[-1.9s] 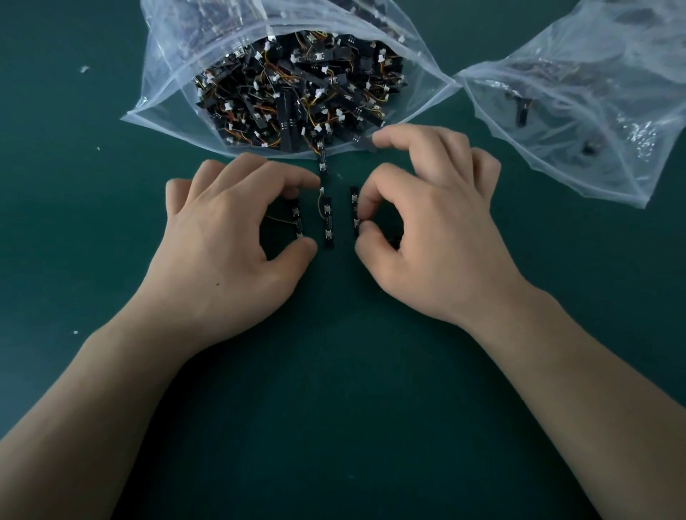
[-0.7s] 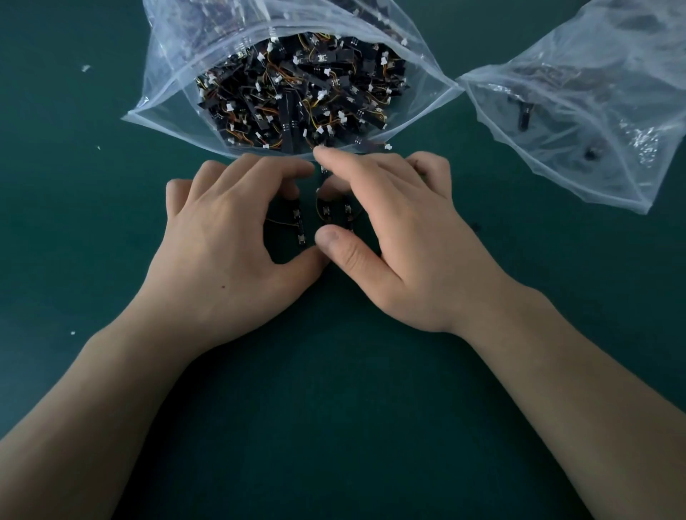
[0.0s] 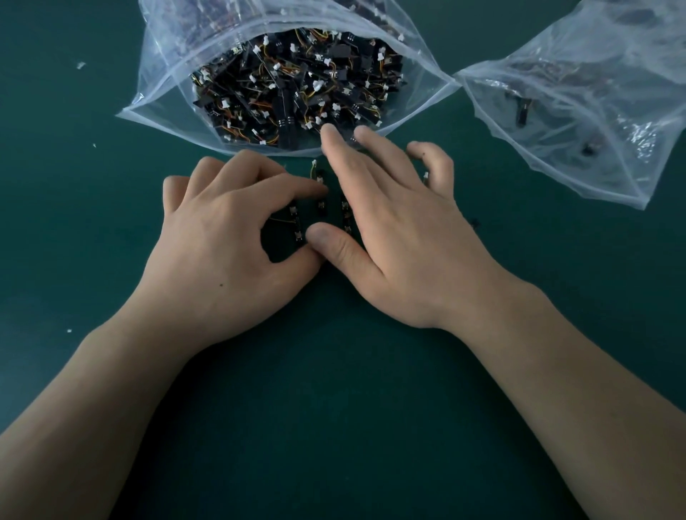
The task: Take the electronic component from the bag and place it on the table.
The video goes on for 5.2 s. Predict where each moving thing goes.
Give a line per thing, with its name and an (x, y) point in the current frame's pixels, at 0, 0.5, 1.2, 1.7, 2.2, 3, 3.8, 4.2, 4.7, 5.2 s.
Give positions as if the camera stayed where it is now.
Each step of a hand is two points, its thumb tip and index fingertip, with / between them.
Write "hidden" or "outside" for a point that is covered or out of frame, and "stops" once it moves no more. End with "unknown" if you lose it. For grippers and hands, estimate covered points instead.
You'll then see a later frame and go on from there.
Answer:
black circuit strip with wire: (295, 222) (295, 222) (295, 222) (295, 222) (295, 222) (299, 208) (302, 219) stops
black circuit strip with wire: hidden (390, 243) (390, 243) (380, 265) (334, 296) (322, 290) (310, 302) (312, 311) (303, 287) (302, 282)
left hand: (322, 238)/(327, 188) (328, 238)/(335, 217) (349, 235)/(333, 225) (308, 220)/(310, 171) (311, 217)/(308, 186) (312, 210)/(295, 180) (277, 193)/(278, 144) (275, 191)/(271, 140) (264, 186)/(261, 135) (254, 171)/(256, 136)
right hand: (315, 218)/(338, 126) (437, 160)/(417, 154) (353, 248)/(392, 226) (361, 264)/(402, 264) (332, 318)/(349, 281) (318, 313)/(328, 256) (301, 323)/(331, 277) (342, 294)/(335, 284) (342, 294)/(328, 279) (324, 300)/(329, 300)

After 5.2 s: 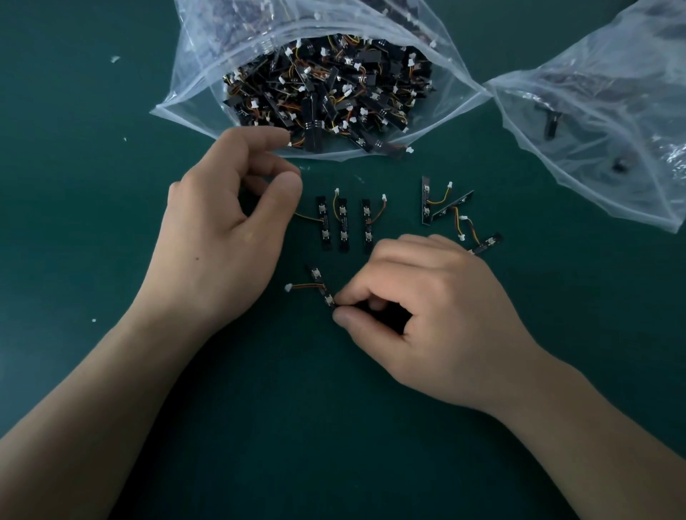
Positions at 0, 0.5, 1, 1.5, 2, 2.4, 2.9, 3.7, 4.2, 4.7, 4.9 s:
black circuit strip with wire: (452, 205) (452, 205) (452, 205) (452, 205) (385, 247) (362, 261) (417, 241) (441, 254) (435, 258) (393, 284) (395, 283)
black circuit strip with wire: (482, 246) (482, 246) (482, 246) (482, 246) (405, 284) (383, 299) (397, 301) (393, 301) (390, 301) (341, 251) (363, 265)
left hand: (282, 173)/(285, 138) (297, 191)/(312, 151) (305, 192)/(309, 139) (300, 192)/(307, 146) (298, 195)/(307, 156) (300, 195)/(310, 159) (304, 196)/(314, 159) (386, 282)/(405, 294) (374, 275)/(380, 290) (317, 234)/(322, 251) (349, 246)/(331, 265)
right hand: (343, 305)/(348, 306) (334, 304)/(346, 298) (329, 306)/(330, 267) (445, 230)/(517, 215) (371, 292)/(405, 265) (377, 292)/(376, 251) (430, 246)/(442, 255) (452, 259)/(468, 272) (446, 266)/(463, 274) (407, 288)/(423, 300) (410, 285)/(427, 296)

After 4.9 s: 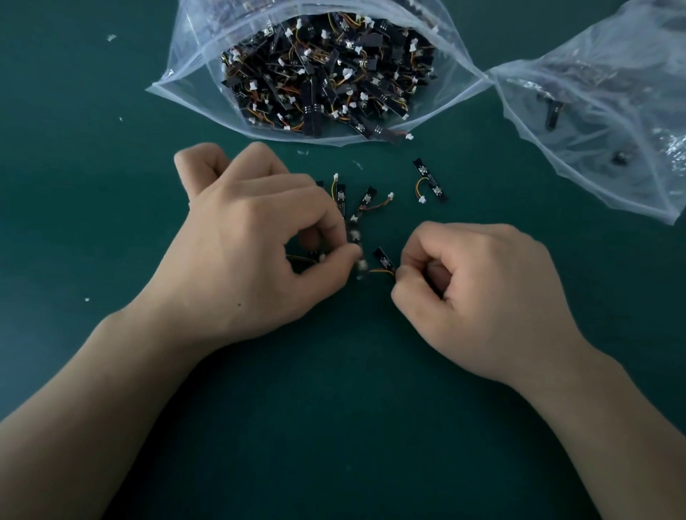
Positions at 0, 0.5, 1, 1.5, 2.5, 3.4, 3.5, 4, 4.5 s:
black circuit strip with wire: (390, 268) (387, 265) hidden hidden (393, 273) (377, 269) (377, 269) (375, 256) (375, 256)
black circuit strip with wire: (358, 249) (357, 259) (354, 257) (353, 259) (357, 259) (344, 259) stops
left hand: (344, 229)/(326, 248) (355, 246)/(329, 257) (356, 242)/(331, 254) (341, 237)/(321, 237) (365, 263)/(357, 249) (335, 245)/(326, 260) (337, 246)/(328, 259) (344, 250)/(331, 259) (346, 249)/(333, 258)
right hand: (405, 270)/(421, 281) (399, 244)/(383, 202) (375, 250)/(370, 210) (369, 256)/(364, 203) (415, 274)/(393, 260) (395, 276)/(415, 284) (395, 277)/(419, 286) (382, 272)/(388, 247) (379, 276)/(378, 231)

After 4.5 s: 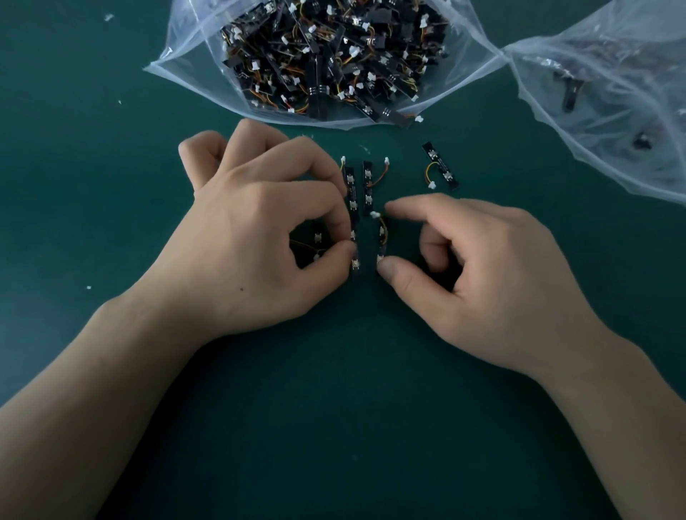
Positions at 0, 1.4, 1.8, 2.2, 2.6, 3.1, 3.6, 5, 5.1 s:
black circuit strip with wire: (441, 165) (436, 160) (437, 171) (436, 171) (410, 176) (408, 178) (405, 177) (397, 180) (397, 180)
black circuit strip with wire: (391, 116) (391, 116) (391, 116) (391, 116) (391, 116) (391, 116) (391, 116) (412, 107) (435, 93)
left hand: (351, 235)/(338, 245) (284, 208)/(296, 200) (281, 206)/(288, 202) (282, 207)/(298, 205) (284, 189)/(298, 177) (272, 199)/(298, 176) (274, 198)/(300, 178) (291, 193)/(303, 188) (291, 194)/(303, 186)
right hand: (386, 263)/(386, 217) (435, 208)/(441, 169) (437, 206)/(422, 184) (433, 197)/(445, 160) (424, 197)/(438, 211) (417, 199)/(417, 192) (417, 194)/(408, 173) (418, 157)/(422, 126) (438, 149)/(446, 109)

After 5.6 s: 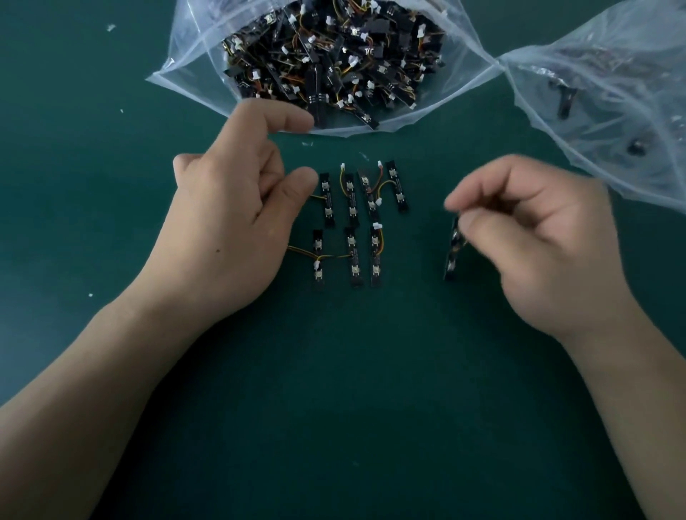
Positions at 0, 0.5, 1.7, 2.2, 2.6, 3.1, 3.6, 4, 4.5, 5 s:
black circuit strip with wire: (375, 256) (375, 256) (375, 256) (375, 256) (379, 251) (389, 255) (386, 252) (388, 252) (391, 258) (388, 250)
black circuit strip with wire: (453, 248) (444, 255) (409, 254) (398, 262) (402, 262) (403, 259) (410, 250) (408, 249) (408, 248) (408, 253)
left hand: (301, 169)/(301, 128) (301, 184)/(309, 183) (283, 202)/(318, 213) (290, 201)/(328, 214) (289, 206)/(327, 219) (362, 244)/(388, 222) (367, 251)/(380, 259) (355, 263)/(381, 253) (362, 277)/(387, 271) (359, 226)/(365, 195)
right hand: (462, 213)/(451, 208) (467, 254)/(445, 208) (422, 262)/(415, 227) (416, 270)/(399, 234) (413, 274)/(391, 250) (415, 275)/(400, 255) (417, 270)/(409, 252) (413, 269)/(397, 265) (417, 266)/(414, 249) (422, 238)/(419, 209)

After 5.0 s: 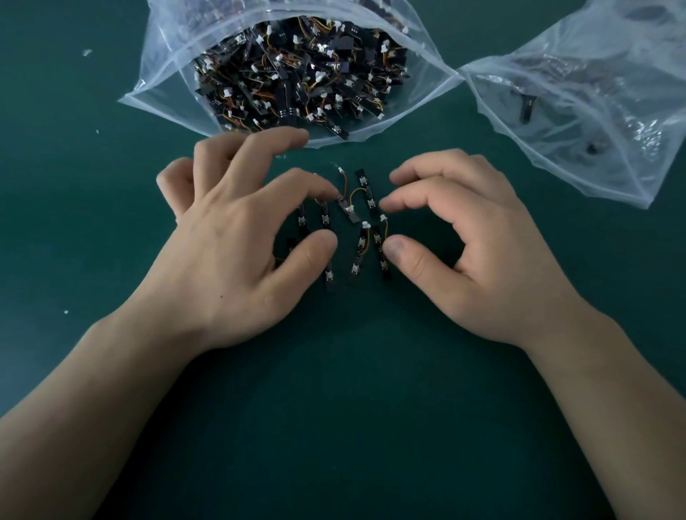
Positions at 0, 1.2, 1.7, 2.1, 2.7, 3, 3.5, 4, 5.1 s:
black circuit strip with wire: hidden hidden hidden hidden hidden hidden hidden (306, 100) (353, 122)
left hand: (327, 231)/(335, 201) (334, 239)/(355, 185) (335, 239)/(344, 184) (342, 235)/(339, 178) (313, 214)/(321, 148) (273, 206)/(300, 140) (266, 154)/(290, 134) (269, 91)/(304, 99) (336, 107)/(343, 102)
right hand: (391, 240)/(388, 212) (357, 255)/(362, 235) (379, 220)/(374, 197) (379, 219)/(371, 208) (426, 212)/(399, 186) (414, 236)/(394, 185) (386, 112)/(367, 88) (394, 109)/(374, 83) (378, 119)/(372, 108)

